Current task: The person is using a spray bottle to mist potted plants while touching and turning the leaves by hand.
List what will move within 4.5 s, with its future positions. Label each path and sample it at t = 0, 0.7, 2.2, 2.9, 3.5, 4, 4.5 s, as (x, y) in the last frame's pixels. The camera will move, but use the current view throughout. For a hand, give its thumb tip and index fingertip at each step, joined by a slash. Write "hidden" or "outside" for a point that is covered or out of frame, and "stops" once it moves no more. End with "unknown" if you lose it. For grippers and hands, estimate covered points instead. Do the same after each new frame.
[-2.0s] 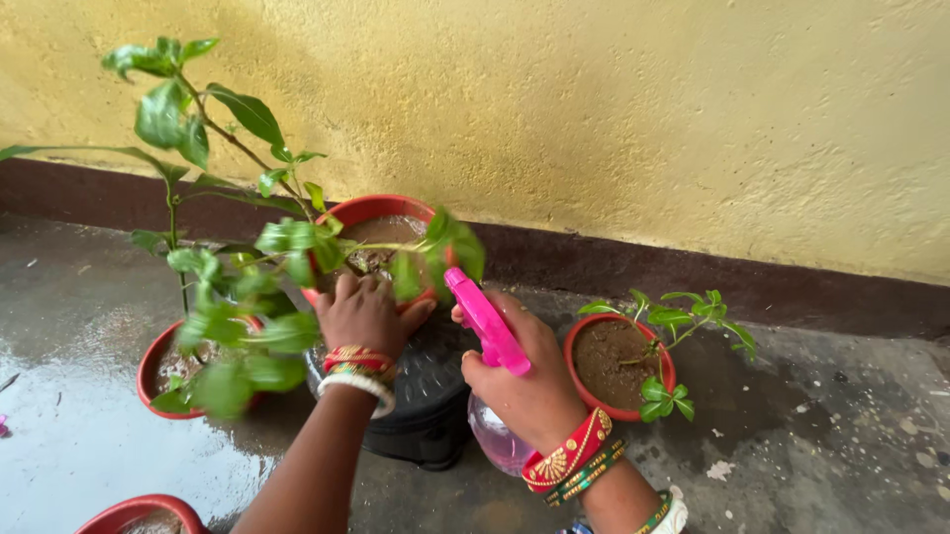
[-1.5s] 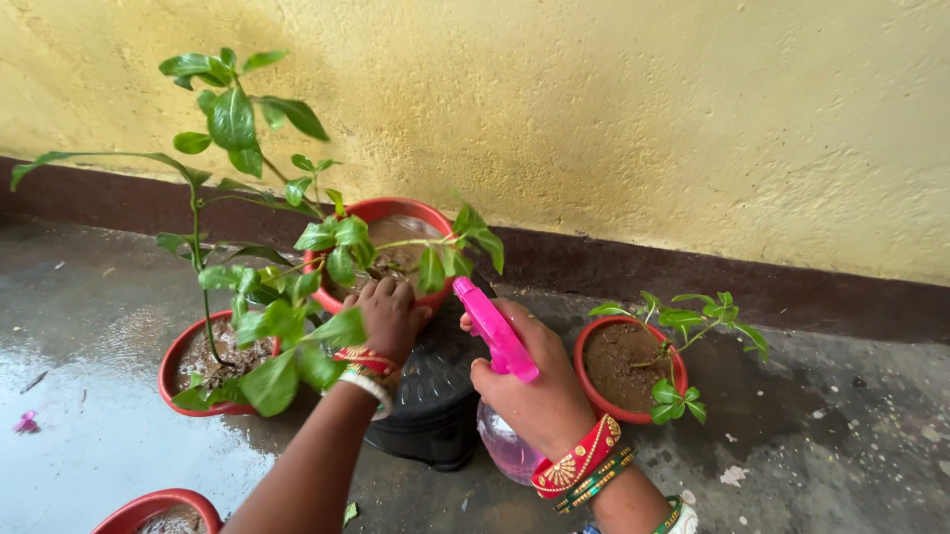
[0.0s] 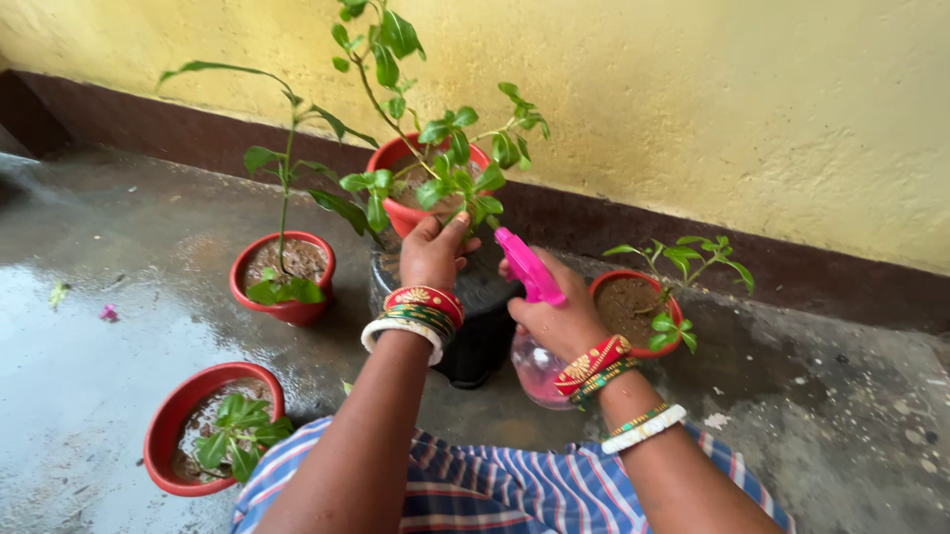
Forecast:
pink spray bottle: (539, 323) (537, 327) (528, 314) (501, 312) (540, 308) stops
left hand: (463, 216)/(465, 212) (467, 246)/(469, 216) (441, 205)/(448, 186) (389, 207)/(403, 179) (437, 211)/(452, 207) (467, 219)/(477, 213) (475, 232)/(443, 200)
right hand: (515, 304)/(505, 264) (509, 307)/(495, 276) (502, 298)/(487, 261) (473, 293)/(457, 250) (517, 284)/(506, 244) stops

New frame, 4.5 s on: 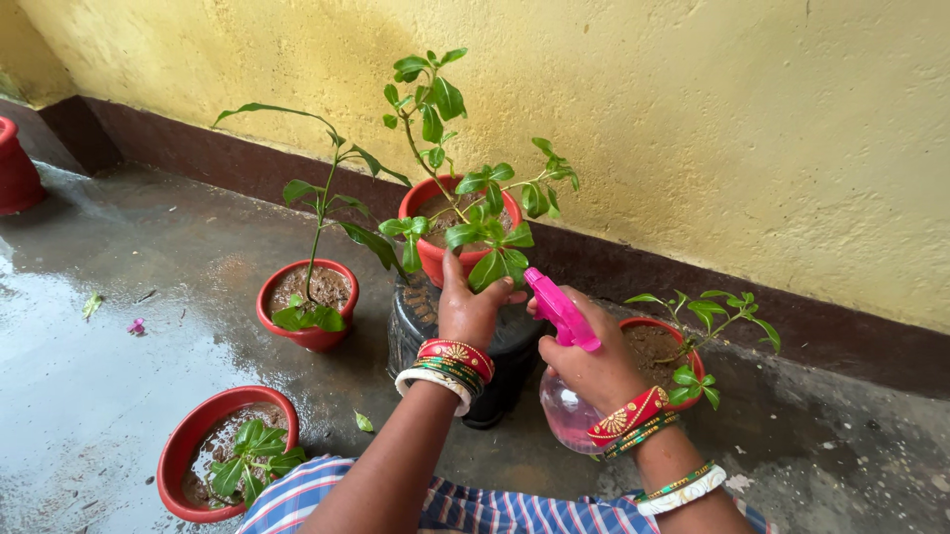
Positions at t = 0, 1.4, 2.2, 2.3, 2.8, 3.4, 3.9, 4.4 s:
pink spray bottle: (568, 365) (560, 361) (552, 358) (551, 355) (546, 349) (559, 352) (553, 357) (556, 347)
left hand: (504, 279)/(473, 245) (500, 268)/(492, 240) (474, 246)/(485, 238) (464, 239)/(478, 235) (473, 241)/(488, 238) (498, 274)/(476, 225) (505, 276)/(478, 215) (357, 226)/(393, 209)
right hand: (547, 341)/(535, 300) (535, 341)/(523, 302) (530, 336)/(520, 296) (526, 332)/(517, 290) (524, 325)/(516, 287) (536, 326)/(527, 293) (527, 332)/(517, 299) (533, 325)/(526, 292)

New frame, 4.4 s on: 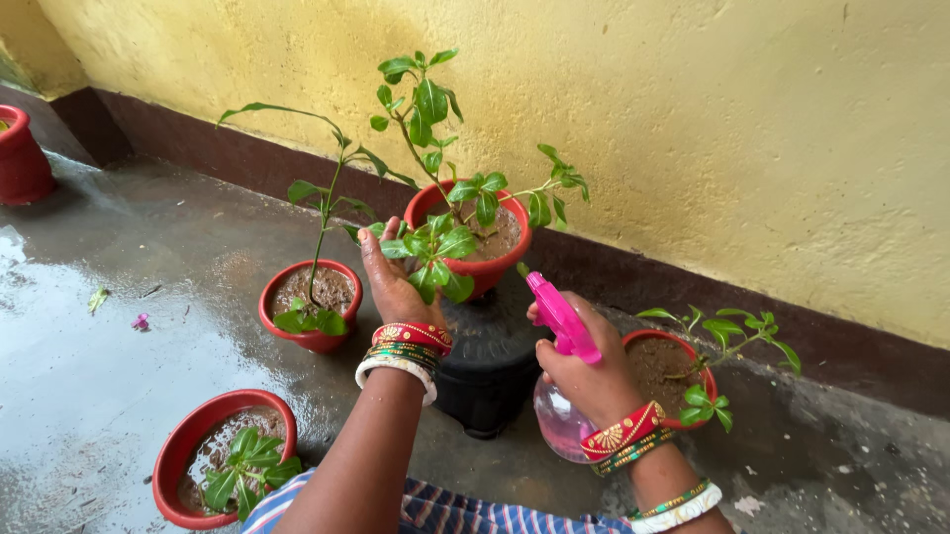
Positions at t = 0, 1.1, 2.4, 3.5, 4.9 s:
pink spray bottle: (566, 369) (556, 375) (520, 366) (496, 371) (518, 377)
left hand: (362, 236)/(400, 219) (454, 250)/(467, 247) (439, 260)/(432, 251) (428, 275)/(425, 252) (447, 269)/(436, 257)
right hand: (542, 346)/(535, 310) (531, 350)/(523, 315) (494, 344)/(481, 301) (472, 344)/(463, 305) (492, 349)/(482, 312)

